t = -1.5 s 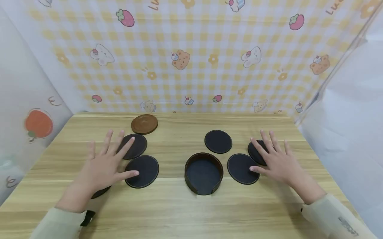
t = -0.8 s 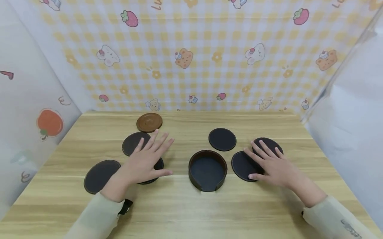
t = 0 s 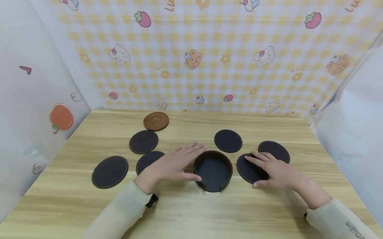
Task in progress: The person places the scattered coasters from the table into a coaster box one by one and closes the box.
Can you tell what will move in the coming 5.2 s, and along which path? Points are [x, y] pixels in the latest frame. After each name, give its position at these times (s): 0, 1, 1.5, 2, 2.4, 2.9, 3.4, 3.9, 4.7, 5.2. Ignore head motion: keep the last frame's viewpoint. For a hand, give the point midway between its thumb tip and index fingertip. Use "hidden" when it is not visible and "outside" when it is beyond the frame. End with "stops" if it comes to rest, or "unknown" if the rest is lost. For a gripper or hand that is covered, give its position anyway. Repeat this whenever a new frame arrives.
round black leather coaster: [253, 169] [250, 167] [250, 164] [246, 162] [241, 161] [227, 163] [215, 166] [212, 168] [212, 174] [212, 174]
right hand: [248, 172] [245, 171] [246, 168] [241, 166] [235, 164] [222, 167] [210, 171] [208, 174] [218, 164] [225, 155]

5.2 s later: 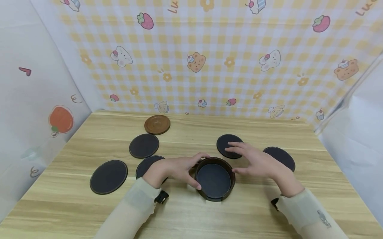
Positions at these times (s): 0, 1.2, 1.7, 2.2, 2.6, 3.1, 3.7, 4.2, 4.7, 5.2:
round black leather coaster: [231, 146] [230, 146] [230, 147] [231, 149] [234, 151] [237, 153] [230, 164] [222, 172] [216, 176] [215, 177]
right hand: [228, 161] [225, 149] [225, 150] [226, 152] [229, 154] [232, 157] [224, 169] [216, 178] [209, 182] [209, 183]

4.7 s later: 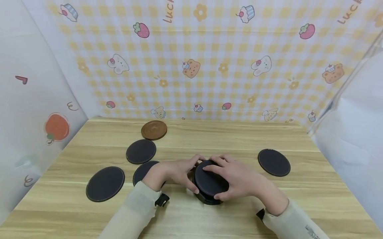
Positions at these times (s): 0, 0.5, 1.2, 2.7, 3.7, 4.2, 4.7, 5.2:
right hand: [207, 184] [206, 185] [212, 184] [264, 169] [266, 164] [267, 166] [268, 166] [269, 168]

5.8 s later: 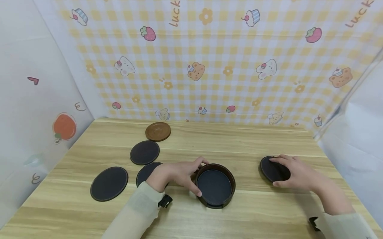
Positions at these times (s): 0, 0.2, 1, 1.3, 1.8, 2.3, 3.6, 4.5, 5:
round black leather coaster: [276, 170] [274, 171] [263, 172] [259, 173] [250, 174] [235, 175] [215, 182] [215, 186] [215, 186]
right hand: [270, 173] [268, 174] [256, 176] [252, 177] [244, 178] [229, 180] [209, 188] [221, 183] [226, 181]

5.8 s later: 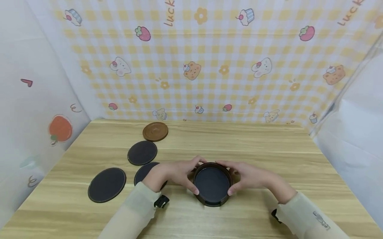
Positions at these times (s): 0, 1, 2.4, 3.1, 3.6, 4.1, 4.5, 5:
round black leather coaster: [150, 177] [150, 177] [152, 178] [153, 179] [158, 180] [165, 181] [173, 180] [186, 182]
left hand: [202, 179] [157, 168] [152, 180] [155, 182] [159, 183] [166, 184] [174, 183] [187, 185]

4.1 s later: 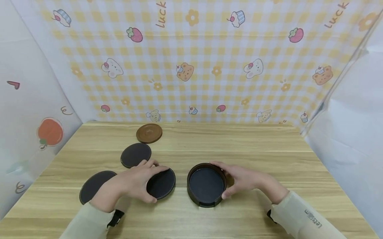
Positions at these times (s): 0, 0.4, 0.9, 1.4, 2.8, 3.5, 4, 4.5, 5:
round black leather coaster: [159, 183] [167, 182] [180, 183] [193, 184] [208, 182] stops
left hand: [160, 186] [168, 185] [181, 187] [194, 187] [210, 185] [194, 181] [159, 169] [139, 157] [136, 154]

